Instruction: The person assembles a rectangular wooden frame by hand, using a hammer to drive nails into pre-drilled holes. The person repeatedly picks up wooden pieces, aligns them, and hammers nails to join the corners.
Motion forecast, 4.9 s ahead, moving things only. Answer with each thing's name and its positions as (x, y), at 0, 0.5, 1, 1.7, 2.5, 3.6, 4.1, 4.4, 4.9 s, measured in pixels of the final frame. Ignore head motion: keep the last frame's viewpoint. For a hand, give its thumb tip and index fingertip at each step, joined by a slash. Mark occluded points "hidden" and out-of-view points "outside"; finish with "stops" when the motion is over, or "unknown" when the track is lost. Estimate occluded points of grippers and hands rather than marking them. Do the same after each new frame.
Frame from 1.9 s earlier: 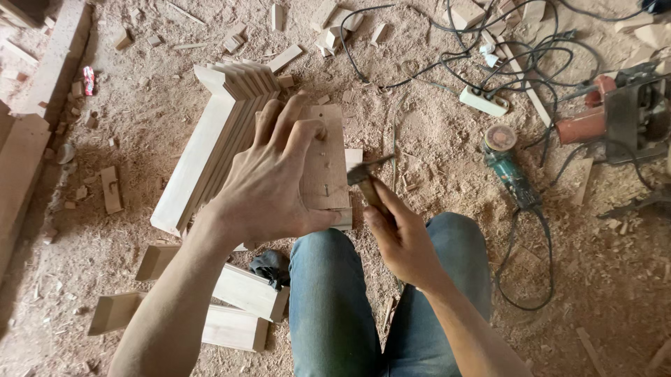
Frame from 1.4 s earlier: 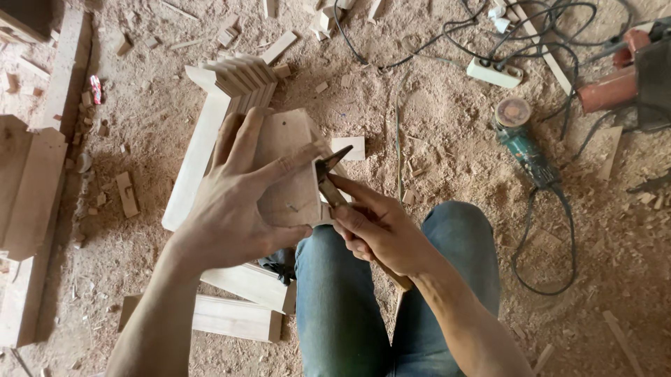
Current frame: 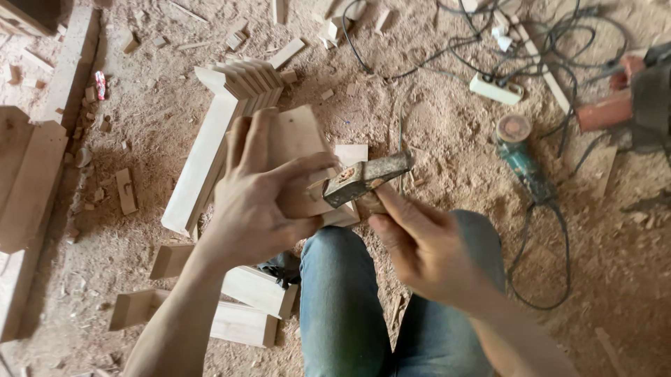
hammer with wooden handle: (369, 192) (417, 110) (335, 197) (394, 142) (349, 184) (414, 205) (391, 204) (356, 212) (355, 197)
rectangular wooden frame: (299, 168) (287, 175) (279, 176) (291, 179) (286, 178) (212, 222) (219, 213) (270, 198) (296, 176)
left hand: (311, 224)/(322, 165) (318, 226)/(324, 172) (307, 225)/(322, 165) (315, 225)/(328, 162) (325, 208)/(325, 150) (143, 238)/(143, 199) (147, 200)/(116, 166) (225, 168)/(222, 153) (259, 140)/(230, 117)
right hand: (378, 226)/(375, 187) (388, 189)/(356, 144) (369, 208)/(344, 200) (394, 187)/(352, 184) (390, 218)/(348, 188) (412, 191)/(404, 185) (390, 212)/(381, 194) (383, 239)/(373, 210) (403, 211)/(381, 186)

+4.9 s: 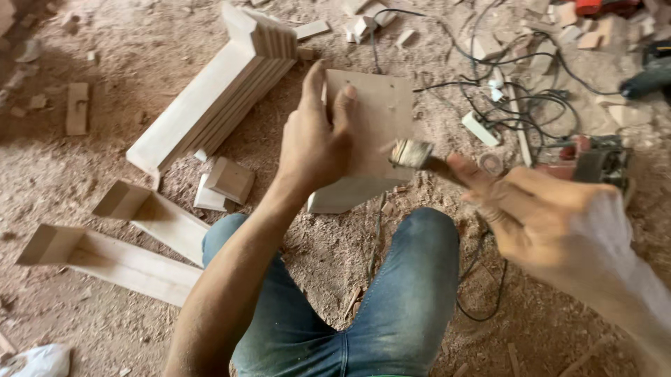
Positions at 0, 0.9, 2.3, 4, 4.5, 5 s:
hammer with wooden handle: (438, 168) (656, 117) (459, 174) (371, 181) (393, 190) (405, 175)
rectangular wooden frame: (362, 136) (362, 142) (303, 158) (280, 129) (259, 130) (294, 133)
left hand: (345, 89)/(316, 58) (346, 90)/(318, 61) (269, 118)/(265, 88) (244, 63)/(240, 57) (179, 64)/(172, 67) (271, 74)/(265, 55)
right hand: (486, 190)/(467, 163) (483, 175)/(457, 151) (462, 209)/(464, 169) (382, 220)/(382, 184) (389, 223)/(392, 189) (414, 215)/(413, 177)

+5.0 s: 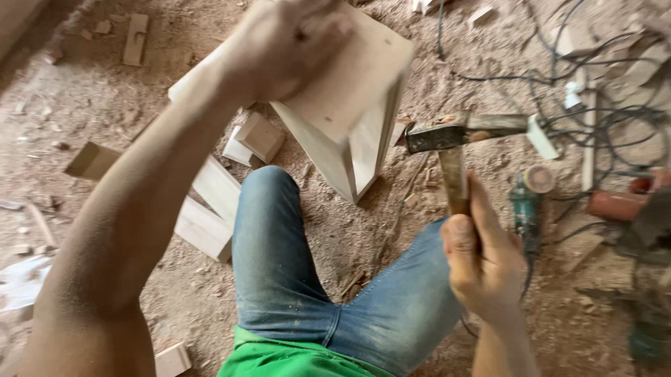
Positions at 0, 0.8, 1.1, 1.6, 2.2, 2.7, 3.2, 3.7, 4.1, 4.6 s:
hammer with wooden handle: (454, 173) (420, 170) (433, 169) (447, 179) (451, 181) (446, 176) (436, 182) (485, 163) (560, 197) (601, 130)
rectangular wooden frame: (341, 99) (373, 125) (373, 128) (319, 118) (293, 101) (286, 98) (295, 94) (376, 129) (419, 165) (437, 112)
left hand: (333, 25)/(331, 2) (386, 62)/(380, 30) (387, 63)/(375, 30) (273, 27)/(255, 66) (206, 13)/(196, 55) (180, 10)/(170, 53) (200, 10)/(200, 49) (330, 93)/(351, 117) (398, 141)/(405, 159) (438, 120)/(423, 35)
right hand: (451, 220)/(463, 178) (470, 219)/(454, 168) (465, 212)/(461, 165) (426, 186)/(432, 202) (432, 182)/(436, 197) (424, 184)/(425, 191) (414, 193)/(422, 209) (455, 160)/(444, 176) (510, 168)/(507, 164) (566, 98)/(567, 114)

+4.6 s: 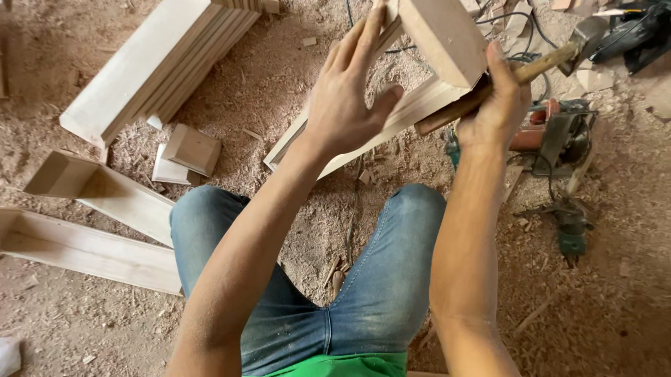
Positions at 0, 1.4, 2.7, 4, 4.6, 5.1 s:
hammer with wooden handle: (529, 71) (508, 82) (484, 179) (405, 172) (401, 191) (391, 219)
rectangular wooden frame: (393, 84) (373, 83) (290, 106) (305, 140) stops
small metal nail: hidden hidden hidden hidden (309, 191) (328, 179)
left hand: (396, 91)/(371, 11) (410, 115)/(360, 47) (335, 172)/(323, 158) (238, 230)/(229, 209) (301, 197)/(304, 196) (326, 188)/(328, 189)
right hand: (497, 50)/(498, 64) (467, 68)/(467, 84) (471, 160)/(466, 167) (392, 175)/(393, 178) (386, 193)/(387, 198) (376, 224)/(379, 230)

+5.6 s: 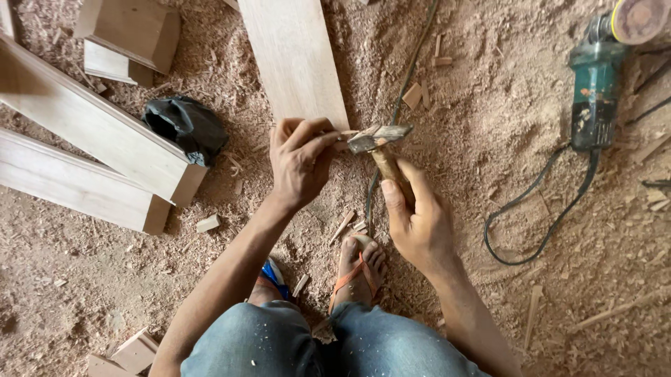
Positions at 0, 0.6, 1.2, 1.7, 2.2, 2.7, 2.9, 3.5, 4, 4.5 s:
hammer with wooden handle: (388, 168) (384, 170) (463, 190) (384, 165) (392, 161) (376, 149) (387, 163) (388, 173) (379, 200) (370, 203)
rectangular wooden frame: (294, 58) (294, 58) (285, 55) (288, 59) (294, 60) (300, 59) (302, 61) (286, 77) (273, 101) (268, 106)
small metal nail: (342, 137) (331, 142) (320, 147) stops
left hand: (341, 137)/(341, 130) (342, 140)/(341, 129) (319, 62)/(280, 64) (321, 66)/(279, 68) (325, 70)/(281, 68) (327, 75)/(285, 73) (327, 75)/(283, 72) (267, 83)/(267, 90) (217, 93)/(249, 110) (220, 102)/(246, 109)
right hand: (392, 188)/(393, 168) (375, 174)/(378, 147) (404, 192)/(404, 176) (392, 184)/(387, 164) (383, 176)/(386, 149) (385, 171)/(385, 147) (384, 177)/(383, 153) (381, 192)/(397, 163) (368, 216)/(367, 206) (404, 238)/(399, 240)

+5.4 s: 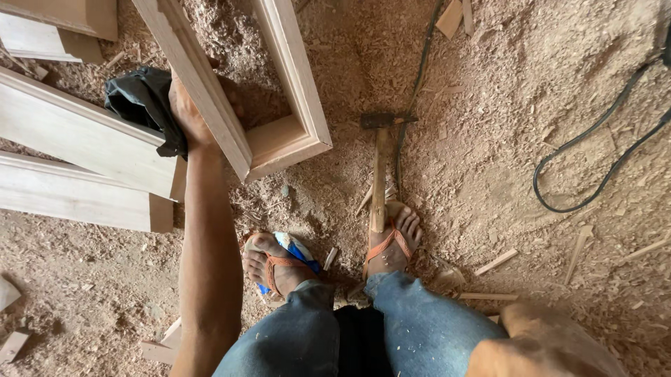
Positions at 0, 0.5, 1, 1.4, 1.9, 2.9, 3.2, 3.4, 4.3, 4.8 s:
hammer with wooden handle: (381, 159) (381, 159) (384, 168) (395, 166) (395, 158) (440, 139) (403, 166) (358, 194) (435, 248) (323, 137)
rectangular wooden frame: (239, 79) (224, 53) (264, 60) (242, 43) (242, 43) (242, 43) (242, 43) (242, 43) outside outside
small metal nail: hidden hidden hidden hidden hidden (255, 154) (252, 160) (252, 159) (225, 182) hidden
left hand: (186, 62)/(212, 61) (188, 77)/(210, 70) (232, 64)/(247, 58) (163, 131)/(165, 132) (159, 106)/(162, 105) (302, 116)/(303, 114) (306, 121)/(301, 116) (308, 122)/(301, 112) outside outside
right hand: (558, 307)/(539, 326) (629, 338)/(594, 345) (374, 194)/(394, 197) (391, 181)/(396, 188) (393, 177)/(399, 180) (422, 167)/(427, 171) (395, 202)/(403, 181) (365, 213)/(358, 173) (383, 262)/(363, 235) (353, 182)/(340, 143)

